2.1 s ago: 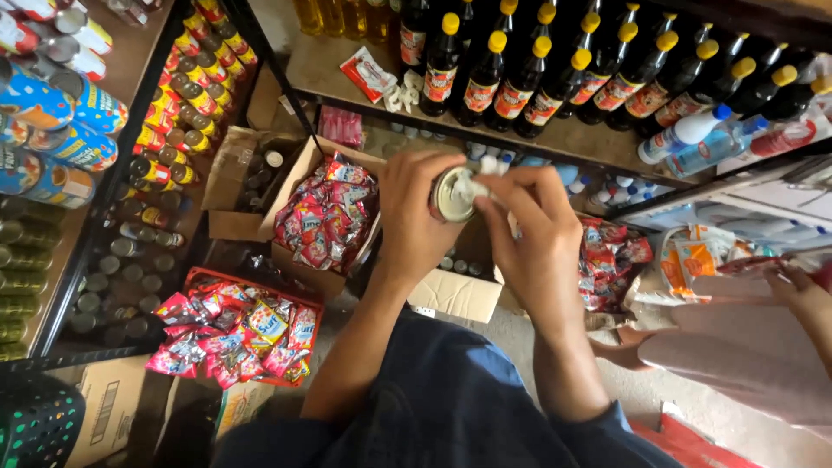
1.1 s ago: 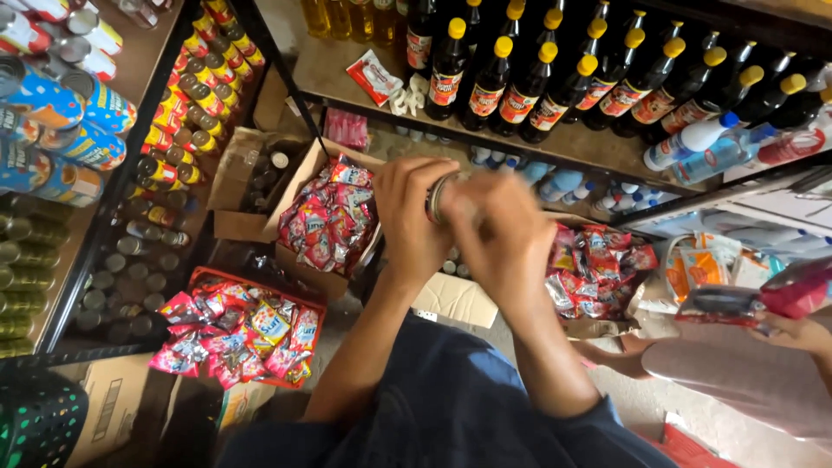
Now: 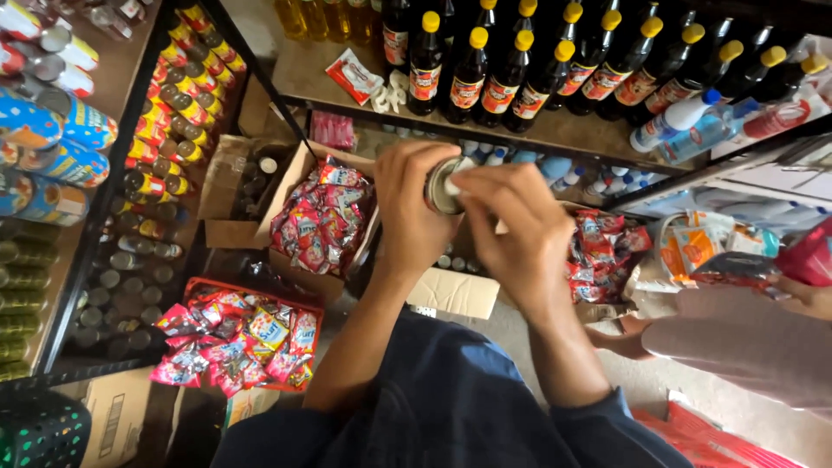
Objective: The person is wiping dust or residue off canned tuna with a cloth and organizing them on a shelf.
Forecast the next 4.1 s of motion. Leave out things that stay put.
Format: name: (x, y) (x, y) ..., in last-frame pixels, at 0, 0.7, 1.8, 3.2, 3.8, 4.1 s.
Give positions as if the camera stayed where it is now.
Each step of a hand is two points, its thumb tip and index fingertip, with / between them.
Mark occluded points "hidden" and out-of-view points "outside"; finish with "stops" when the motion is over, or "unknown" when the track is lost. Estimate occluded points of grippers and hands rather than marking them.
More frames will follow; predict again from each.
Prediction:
red tuna can: (445, 187) (448, 188) outside outside hidden hidden
crumpled white cloth: (459, 177) (458, 172) hidden outside (466, 119) (480, 185)
left hand: (467, 175)/(456, 152) (473, 173)/(467, 155) outside outside (462, 123)/(466, 108) (446, 183)/(451, 168)
right hand: (465, 188)/(453, 186) (461, 181)/(455, 179) outside outside (468, 124)/(464, 103) (482, 187)/(484, 176)

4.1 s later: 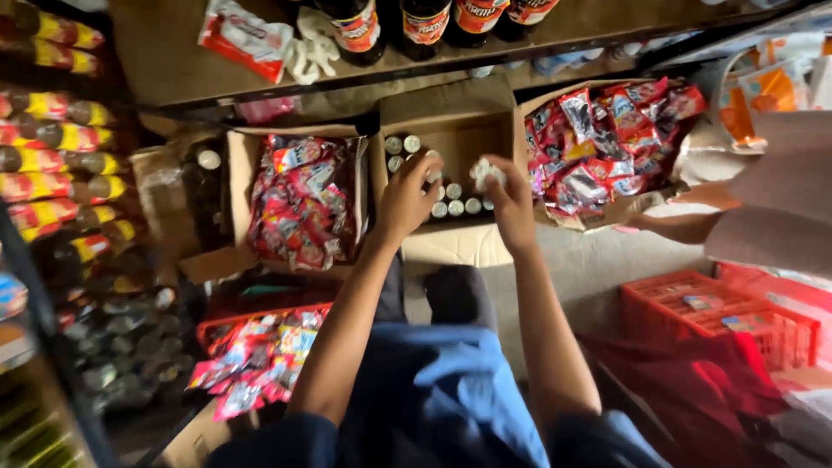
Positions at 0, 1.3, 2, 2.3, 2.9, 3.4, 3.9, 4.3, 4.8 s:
crumpled white cloth: (486, 173) (487, 177) (495, 265) (523, 275) (561, 289) (578, 299) (586, 327) (536, 384) (502, 337)
red tuna can: hidden (449, 141) (464, 203) (494, 288) (530, 226) (528, 228) (539, 280) (504, 341) (466, 303)
left hand: (440, 183)/(440, 164) (453, 153)/(446, 135) (429, 197)/(439, 160) (459, 272)/(483, 204) (506, 213)/(511, 158) (518, 221)/(518, 186) (520, 285)/(516, 222) (466, 357)/(479, 317) (441, 314)/(423, 241)
right hand: (490, 176)/(487, 158) (487, 179)/(488, 167) (498, 335)/(495, 258) (509, 394)/(513, 294) (493, 377)/(541, 302) (509, 387)/(550, 307) (557, 420)/(560, 344) (534, 457)/(518, 391) (495, 429)/(487, 349)

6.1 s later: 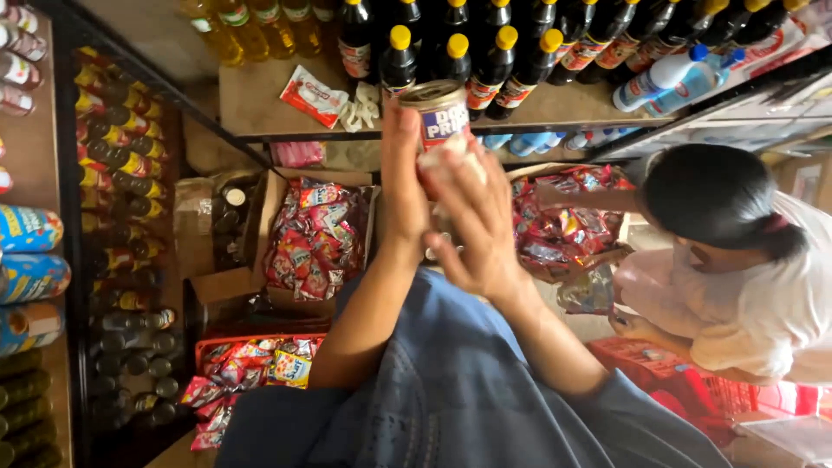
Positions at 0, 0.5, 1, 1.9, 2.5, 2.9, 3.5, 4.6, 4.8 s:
crumpled white cloth: (446, 156) (468, 166) (480, 212) (391, 145) (321, 48) (255, 70) (272, 151) (205, 80) (247, 147)
red tuna can: (438, 130) (443, 153) (459, 200) (382, 115) (343, 124) (312, 139) (266, 129) (267, 142) (238, 134)
left hand: (408, 116)/(424, 88) (426, 149)/(427, 120) (448, 196)/(437, 171) (345, 107)/(359, 108) (311, 91)/(339, 68) (278, 110)/(301, 93) (219, 120)/(245, 96) (220, 125)/(254, 77) (191, 132)/(228, 126)
right hand: (428, 243)/(431, 174) (459, 249)/(456, 183) (483, 292)/(472, 224) (391, 227)/(379, 164) (341, 155)/(324, 69) (291, 173)/(257, 93) (290, 232)/(262, 175) (244, 187)/(199, 107) (267, 231)/(232, 169)

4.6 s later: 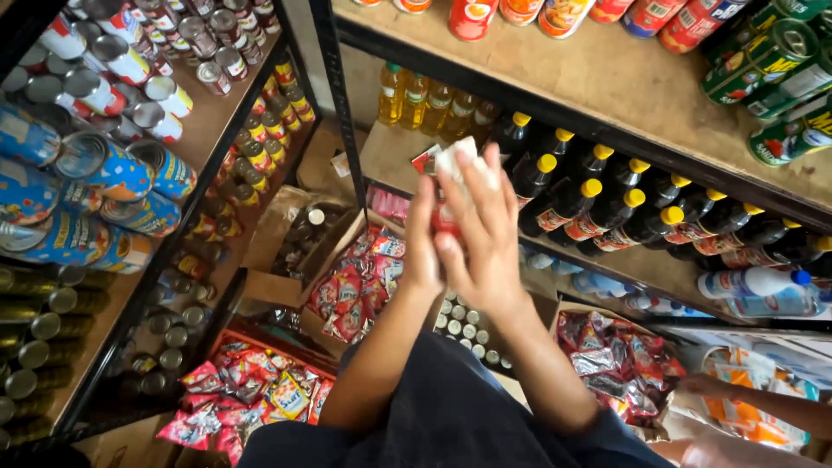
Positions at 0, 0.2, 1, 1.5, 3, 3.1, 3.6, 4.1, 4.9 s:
crumpled white cloth: (462, 159) (448, 211) (443, 228) (483, 215) (580, 226) (542, 225) (515, 241) (505, 262) (591, 288)
red tuna can: (446, 208) (432, 193) (421, 203) (458, 197) (506, 217) (508, 232) (508, 249) (506, 240) (573, 282)
left hand: (425, 182)/(462, 159) (404, 177)/(426, 183) (394, 189)/(409, 189) (431, 181)/(457, 178) (545, 249)/(501, 179) (547, 253)/(524, 201) (526, 241)/(522, 220) (511, 242)/(515, 213) (582, 296)/(600, 264)
right hand: (440, 242)/(440, 172) (426, 280)/(426, 220) (423, 297)/(419, 242) (451, 276)/(453, 227) (573, 242)/(604, 215) (541, 248)/(553, 235) (524, 254)/(514, 244) (516, 270)/(509, 264) (598, 294)/(595, 290)

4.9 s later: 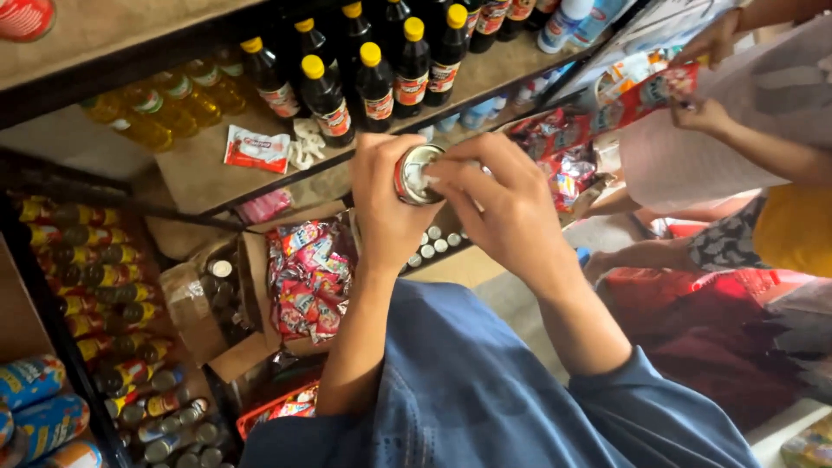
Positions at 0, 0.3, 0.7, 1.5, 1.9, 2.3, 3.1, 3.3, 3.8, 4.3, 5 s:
crumpled white cloth: (426, 179) (412, 169) (404, 176) (418, 176) (414, 170) (400, 141) (367, 159) (350, 201) (351, 186) (376, 143) (380, 146)
red tuna can: (420, 175) (406, 170) (395, 169) (379, 175) (375, 172) (347, 159) (353, 155) (360, 151) (366, 141) (358, 145) (350, 124)
left hand: (440, 176)/(421, 143) (425, 163)/(401, 134) (415, 165)/(388, 135) (397, 148)/(356, 147) (393, 149)/(352, 138) (296, 142)/(338, 122) (303, 138)/(348, 123) (310, 128)/(352, 120) (316, 122)/(366, 115) (304, 125)/(348, 116) (301, 93)/(336, 84)
right hand: (436, 179)/(430, 179) (425, 168)/(415, 173) (418, 173)/(412, 175) (416, 173)/(405, 174) (408, 168)/(400, 167) (410, 144)/(414, 135) (387, 151)/(365, 150) (382, 192)/(368, 202) (385, 168)/(380, 186) (397, 142)/(388, 156) (410, 138)/(382, 141)

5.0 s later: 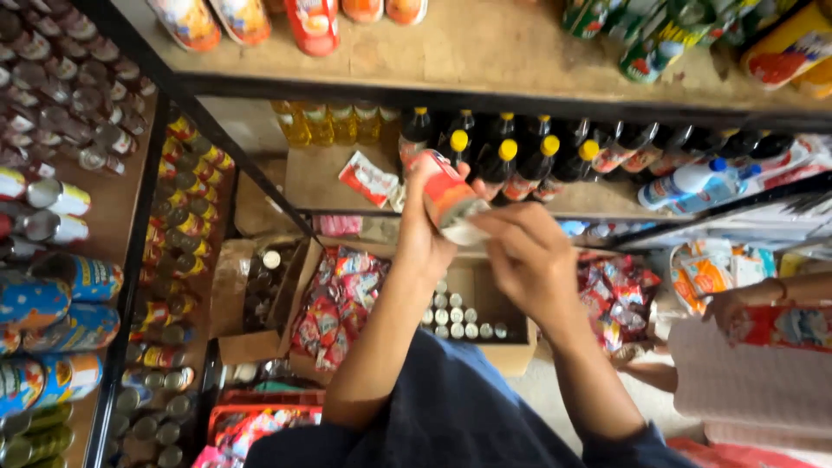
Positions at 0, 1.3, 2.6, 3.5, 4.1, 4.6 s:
crumpled white cloth: (468, 226) hidden (525, 240) (517, 331) (566, 241) hidden
red tuna can: (449, 198) outside hidden hidden hidden hidden
red tuna can: hidden hidden hidden (470, 289) (524, 260) (531, 201)
left hand: (426, 161)/(453, 165) (423, 53)/(416, 59) (518, 247)/(522, 237) (477, 295)/(483, 291) (529, 254)/(521, 233) (521, 199)/(534, 179)
right hand: (493, 232)/(472, 224) outside (524, 234)/(514, 214) (521, 327)/(514, 324) (557, 254)/(555, 239) (512, 267)/(534, 195)

